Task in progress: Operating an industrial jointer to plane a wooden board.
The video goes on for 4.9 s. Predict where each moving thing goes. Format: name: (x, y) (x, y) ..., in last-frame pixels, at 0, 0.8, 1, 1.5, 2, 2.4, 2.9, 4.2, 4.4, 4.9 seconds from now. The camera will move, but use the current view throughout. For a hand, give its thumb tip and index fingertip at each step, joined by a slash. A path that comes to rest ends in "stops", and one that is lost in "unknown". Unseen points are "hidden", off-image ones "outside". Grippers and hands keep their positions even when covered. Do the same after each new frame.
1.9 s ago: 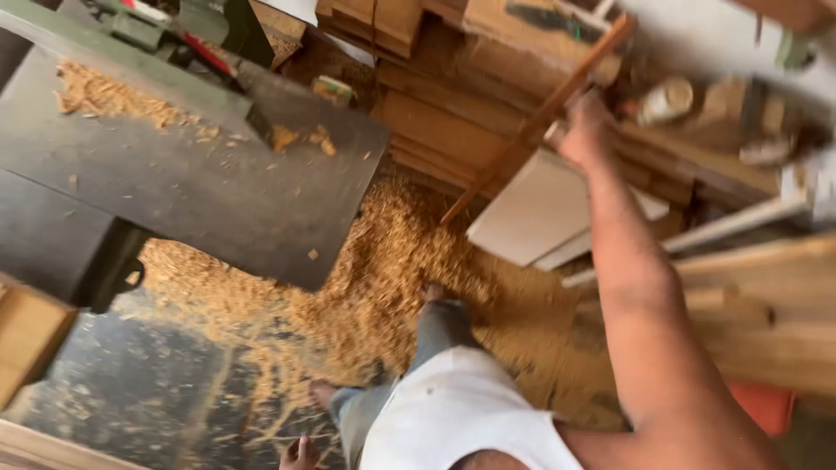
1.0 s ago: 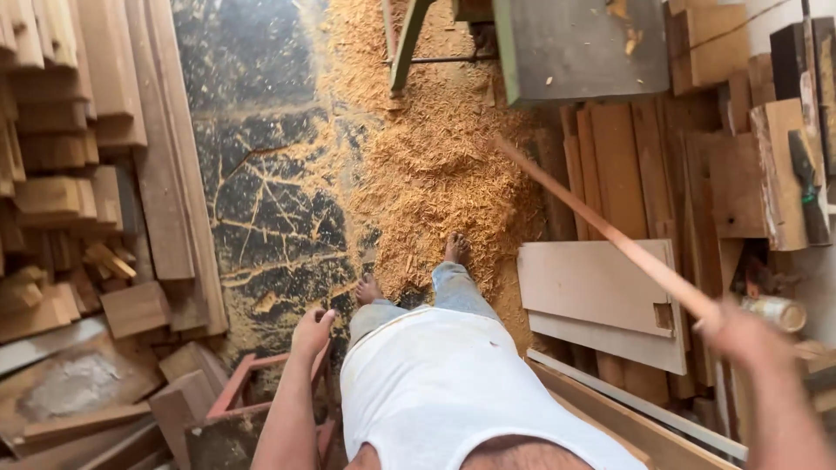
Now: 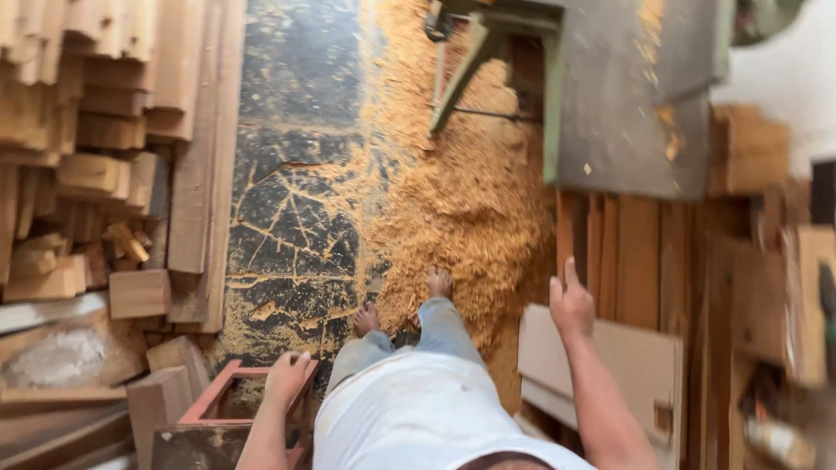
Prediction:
long thin reddish wooden stick: (566, 222) (543, 239) (550, 276) (551, 193) (523, 89) (564, 225) (593, 355) (634, 250) stops
wide yellow wooden board with tenon ends: (417, 17) (417, 17) (417, 17) (417, 17) (417, 17) (417, 17) (417, 17) (417, 17) outside outside
left hand: (307, 351)/(300, 355) (320, 353)/(312, 357) (334, 308)/(327, 309) (328, 324)/(318, 330) (322, 393)/(314, 404) (318, 367)/(310, 369) (358, 275)/(347, 274) outside outside outside
right hand: (552, 280)/(570, 258) (536, 360)/(553, 334) (550, 422)/(569, 397) (546, 261)/(560, 241) (520, 145)/(532, 127) (550, 267)/(569, 251) outside (472, 202)/(477, 198) (411, 90)/(421, 87) (444, 74)/(448, 80)

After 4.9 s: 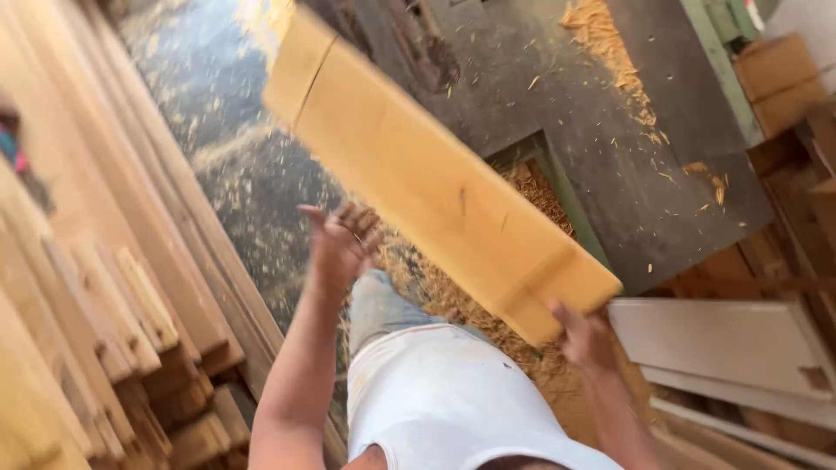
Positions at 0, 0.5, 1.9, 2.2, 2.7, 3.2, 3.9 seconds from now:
wide yellow wooden board with tenon ends: (438, 183) (346, 292) (365, 184) (364, 175) (379, 185) (367, 209) (363, 190)
left hand: (301, 207)/(353, 203) (247, 199)/(273, 186) (209, 182)/(175, 171) (205, 173)/(178, 164) (248, 217)/(248, 227) (242, 213)/(239, 214) (200, 191)/(172, 188)
right hand: (558, 305)/(557, 298) (496, 338)/(493, 314) (428, 117)/(450, 79) (423, 109)/(447, 71) (387, 152)/(405, 105) (389, 194)/(400, 149) (419, 127)/(445, 83)

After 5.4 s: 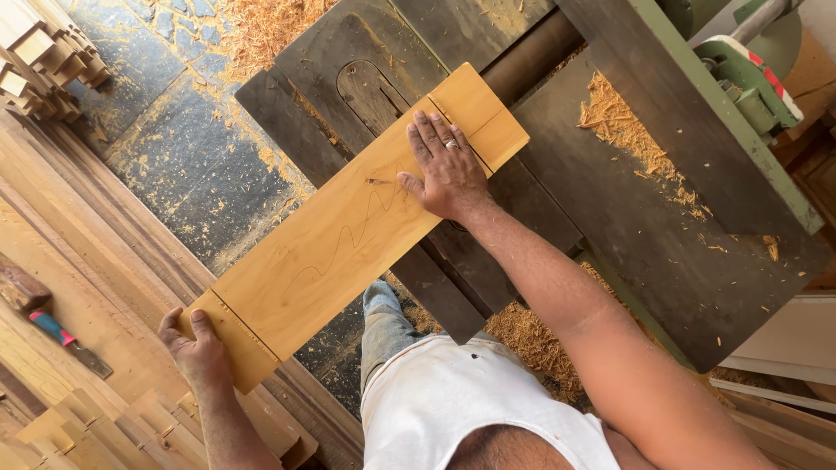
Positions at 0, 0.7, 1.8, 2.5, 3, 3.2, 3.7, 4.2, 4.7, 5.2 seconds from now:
wide yellow wooden board with tenon ends: (355, 228) (339, 213) (334, 207) (336, 209) (330, 225) (330, 227) (322, 273) (339, 309) (327, 282) (375, 263)
left hand: (196, 311)/(178, 310) (181, 296)/(164, 296) (175, 286)/(156, 284) (181, 297)/(162, 296) (187, 332)/(169, 335) (193, 342)/(176, 344) (181, 369)/(180, 379) (111, 440)/(157, 419) (91, 386)/(134, 380) (219, 307)/(203, 325)
right hand: (401, 177)/(415, 124) (386, 159)/(400, 106) (383, 150)/(397, 98) (381, 153)/(394, 99) (363, 166)/(371, 110) (362, 168)/(367, 114) (364, 224)/(369, 170) (428, 309)/(438, 278) (412, 284)/(422, 234) (427, 235)/(442, 181)

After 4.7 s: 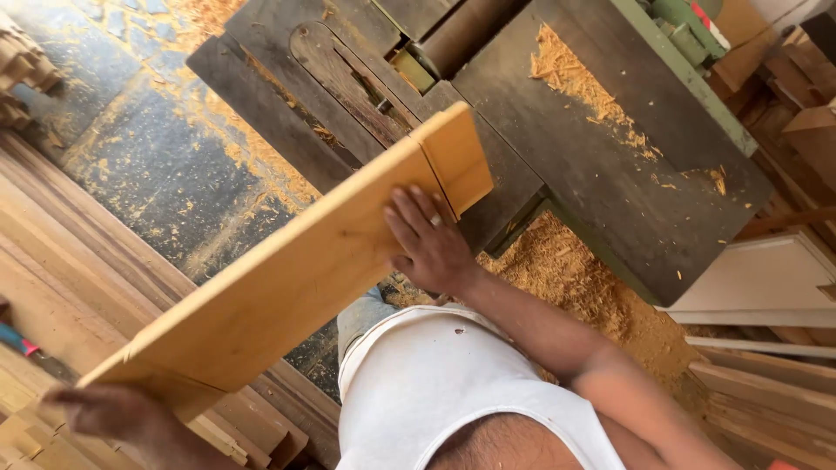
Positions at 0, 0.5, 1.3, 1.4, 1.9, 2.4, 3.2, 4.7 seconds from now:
wide yellow wooden board with tenon ends: (300, 270) (349, 247) (323, 209) (320, 205) (314, 197) (311, 196) (307, 195) (304, 190)
left hand: (57, 404)/(107, 395) (190, 308)/(175, 330) (169, 302)/(150, 317) (168, 299)/(148, 315) (159, 296)/(142, 312) (155, 291)/(138, 309) (151, 284)/(133, 305) (152, 285)/(136, 305)
right hand: (385, 260)/(390, 208) (398, 213)/(407, 156) (355, 168)/(363, 106) (350, 164)/(358, 101) (344, 153)/(348, 90) (342, 152)/(347, 89) (340, 149)/(345, 86) (336, 143)/(341, 80)

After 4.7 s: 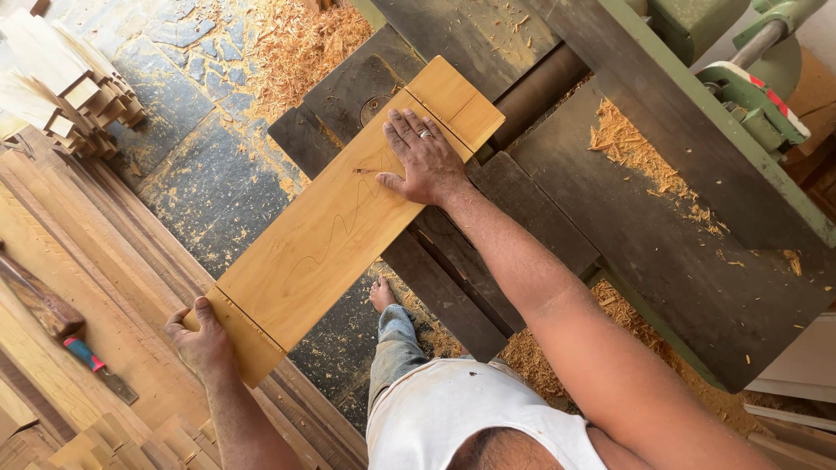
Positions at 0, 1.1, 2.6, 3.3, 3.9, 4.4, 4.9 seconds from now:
wide yellow wooden board with tenon ends: (346, 219) (359, 309) (387, 247) (377, 228) (367, 220) stops
left hand: (203, 296)/(187, 313) (212, 371)/(193, 392) (252, 312)/(228, 320) (240, 301)/(216, 310) (232, 295)/(208, 304) (231, 289)/(206, 298) (230, 285)/(206, 293)
right hand: (379, 178)/(389, 121) (401, 280)/(418, 224) (431, 201)/(443, 152) (416, 182)/(426, 131) (408, 172)/(416, 121) stops

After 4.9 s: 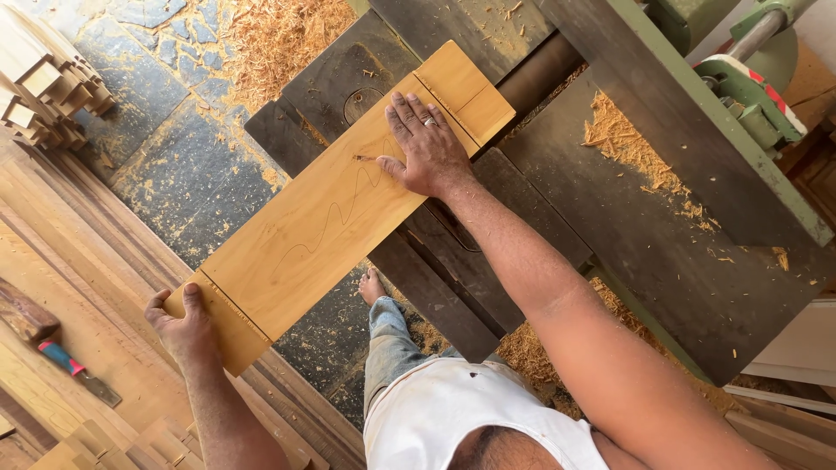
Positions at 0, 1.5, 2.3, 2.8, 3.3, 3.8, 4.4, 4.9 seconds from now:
wide yellow wooden board with tenon ends: (341, 208) (340, 211) (382, 298) (377, 248) (374, 278) (373, 254) (379, 247) (374, 232)
left hand: (193, 284)/(167, 293) (197, 309)/(163, 318) (249, 400)/(218, 409) unknown
right hand: (381, 160)/(392, 104) (373, 166)/(380, 109) (438, 238)/(449, 200) (428, 224)/(443, 183) (419, 225)/(434, 177) (413, 217)/(429, 167) (412, 212)/(428, 160) (404, 198)/(419, 145)

